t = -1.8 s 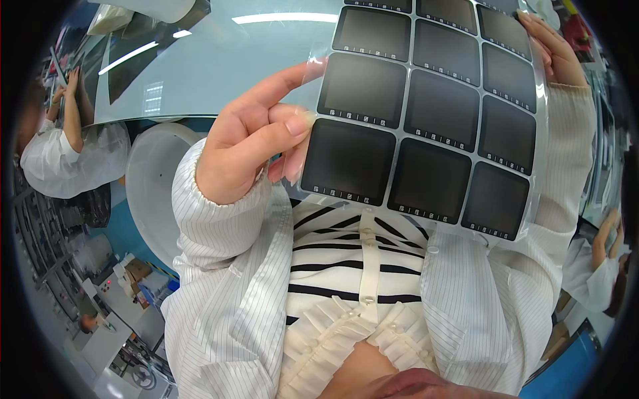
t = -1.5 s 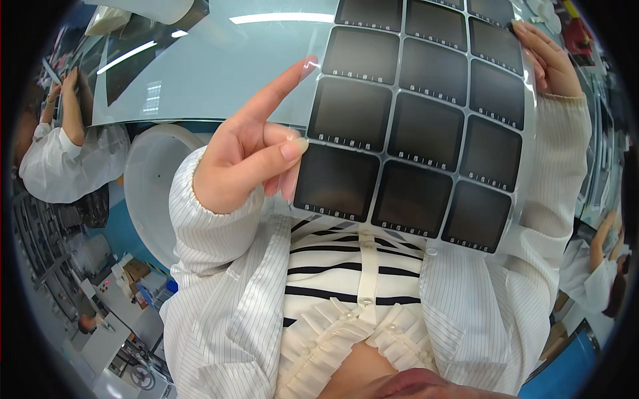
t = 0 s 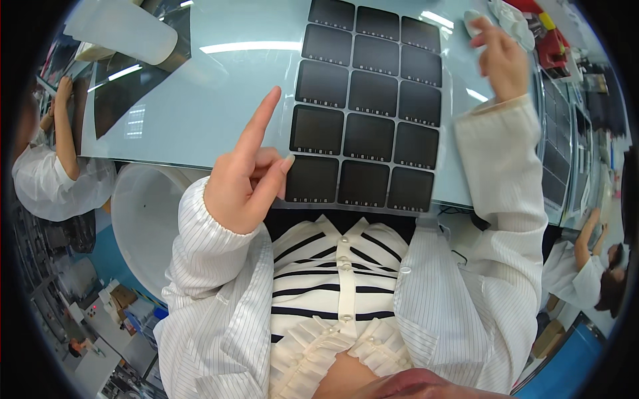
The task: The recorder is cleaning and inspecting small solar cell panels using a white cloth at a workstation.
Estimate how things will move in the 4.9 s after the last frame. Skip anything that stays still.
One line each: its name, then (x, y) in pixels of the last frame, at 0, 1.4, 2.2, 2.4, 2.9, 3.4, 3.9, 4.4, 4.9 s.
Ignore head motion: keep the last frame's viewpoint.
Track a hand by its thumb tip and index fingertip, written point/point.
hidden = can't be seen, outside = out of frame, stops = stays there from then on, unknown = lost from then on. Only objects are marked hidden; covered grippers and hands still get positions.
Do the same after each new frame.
crumpled white cloth: (473, 22) (386, 14) (352, 15) outside (310, 149) (397, 50) (331, 151) (346, 52) (358, 110)
left hand: (281, 163)/(273, 92) (289, 163)/(321, 117) (287, 166)/(308, 112) (288, 153)/(306, 94) (280, 110)/(280, 51) (271, 91)/(274, 21) (270, 90)/(272, 28) (273, 81)/(279, 20) (284, 88)/(281, 22)
right hand: (483, 27)/(480, 24) (382, 23)/(384, 11) (351, 36)/(351, 19) (372, 14)/outside (337, 123)/(329, 98) (396, 56)/(393, 38) (352, 127)/(346, 110) (337, 65)/(349, 56) (374, 105)/(382, 84)

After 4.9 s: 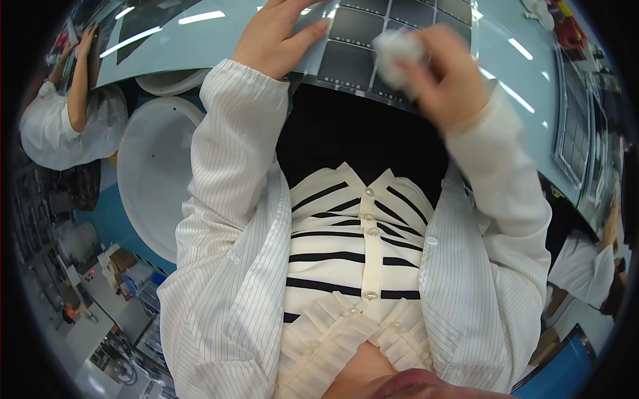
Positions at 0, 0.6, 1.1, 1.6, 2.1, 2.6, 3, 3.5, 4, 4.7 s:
crumpled white cloth: (395, 56) (396, 75) (396, 93) (473, 58) (378, 108) (442, 28) (465, 1) (412, 2) outside outside
left hand: (325, 22)/outside (330, 28)/outside (315, 35)/outside (312, 31)/outside (299, 46)/outside (305, 58)/(329, 5) (311, 67)/(339, 15) (309, 75)/(338, 20) (313, 74)/(343, 22) (315, 62)/(345, 13)
right hand: (412, 51)/(420, 34) (445, 19)/(449, 15) (418, 91)/(422, 75) (461, 76)/(462, 57) (411, 102)/(403, 80) (454, 44)/(454, 27) (465, 16)/outside (431, 19)/outside (473, 1)/outside (477, 1)/outside

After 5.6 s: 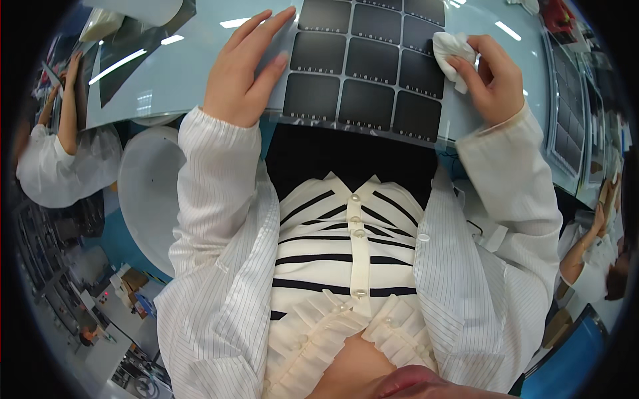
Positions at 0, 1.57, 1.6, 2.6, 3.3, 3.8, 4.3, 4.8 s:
clear sheet of dark panels: (375, 30) (375, 30) (375, 30) (375, 30) (375, 30) (373, 37) (374, 48) (388, 80)
crumpled white cloth: (451, 54) (296, 41) (287, 71) (497, 40) (507, 53) (513, 57) stops
left hand: (286, 53)/(300, 12) (196, 55)/outside (199, 48)/outside (278, 29)/outside (280, 55)/(275, 6) (278, 49)/(280, 14) (268, 55)/(284, 19) (272, 94)/(291, 41)
right hand: (447, 76)/(447, 59) (321, 36)/(324, 16) (313, 63)/(313, 42) (496, 48)/(517, 31) (503, 57)/(512, 46) (478, 86)/(465, 67) (459, 71)/(450, 71) (486, 111)/(474, 105)

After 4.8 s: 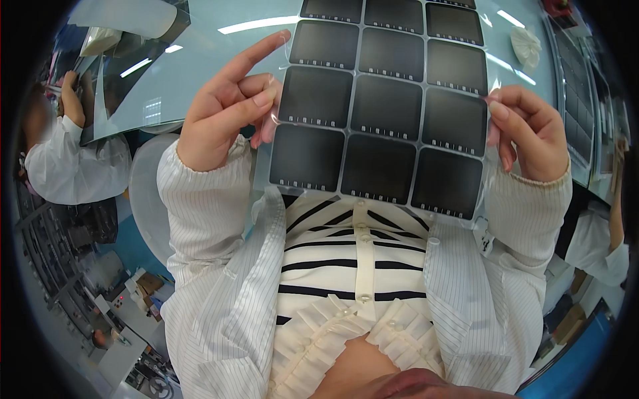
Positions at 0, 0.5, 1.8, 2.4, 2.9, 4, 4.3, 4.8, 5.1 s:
clear sheet of dark panels: (389, 75) (389, 78) (377, 63) (376, 75) (376, 83) (563, 104) (564, 100) (562, 109) (563, 107)
crumpled white cloth: (525, 47) (525, 47) (524, 39) (482, 36) (523, 61) stops
left hand: (267, 97)/(285, 41) (264, 114)/(277, 56) (276, 109)/(286, 57) (283, 115)/(292, 67) (277, 128)/(288, 78) (308, 121)/(336, 105) (306, 99)/(332, 82) (331, 107)/(354, 88) (342, 108)/(364, 87)
right hand: (498, 105)/(485, 99) (501, 126)/(490, 116) (531, 38)/(539, 33) (493, 49)/(500, 34) (508, 148)/(508, 127) (587, 168)/(589, 157) (594, 167)/(592, 162) (581, 172)/(583, 171) (584, 166)/(586, 166)

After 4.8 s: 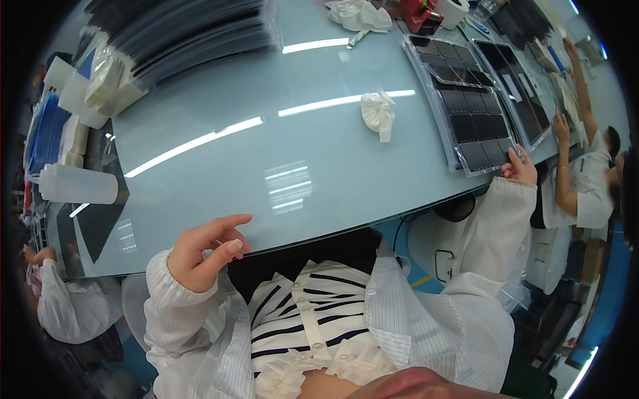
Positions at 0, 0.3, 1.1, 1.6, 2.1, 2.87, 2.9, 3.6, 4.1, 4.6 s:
clear sheet of dark panels: (467, 103) (467, 101) (469, 103) (463, 92) (443, 74) (452, 102) stops
left hand: (233, 243)/(247, 219) (240, 242)/(253, 215) (238, 245)/(250, 218) (241, 243)/(252, 216) (235, 233)/(251, 212) (238, 223)/(253, 202) (237, 223)/(252, 201) (239, 220)/(252, 198) (237, 216)/(252, 196) (117, 205)/(151, 141)
right hand: (511, 147)/(515, 143) (511, 141)/(515, 137) (516, 142)/(532, 146) (472, 82)/(473, 75) (444, 35)/(450, 39) (448, 20)/(449, 16) (442, 4)/outside outside unknown

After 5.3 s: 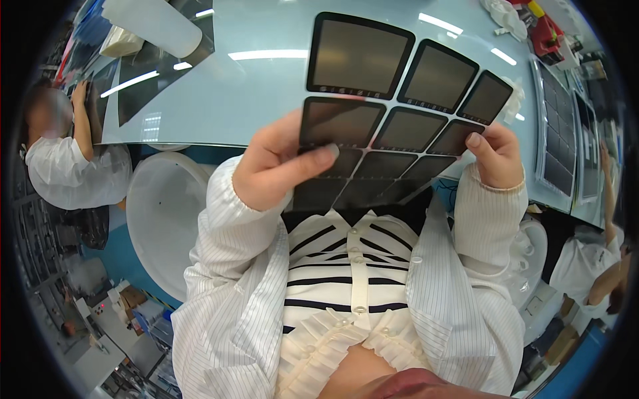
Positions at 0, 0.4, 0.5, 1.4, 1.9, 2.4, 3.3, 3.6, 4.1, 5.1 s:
clear sheet of dark panels: (401, 145) (409, 154) (410, 154) (423, 147) (414, 143) (413, 139) (376, 142) (378, 142) (379, 137) (384, 135)
left hand: (323, 153)/(348, 104) (310, 123)/(321, 118) (315, 124)/(324, 118) (328, 113)/(333, 112) (312, 115)/(312, 120) (308, 112)/(307, 117) (263, 120)/(263, 123) (263, 118)/(264, 122) (258, 109)/(261, 110) (246, 105)/(263, 96)
right hand: (473, 146)/(460, 128) (490, 160)/(481, 174) (491, 159)/(482, 175) (503, 154)/(495, 168) (497, 147)/(494, 161) (497, 148)/(494, 160) (472, 158)/(476, 163) (471, 163)/(478, 165) (476, 148)/(481, 157) (483, 140)/(482, 138)

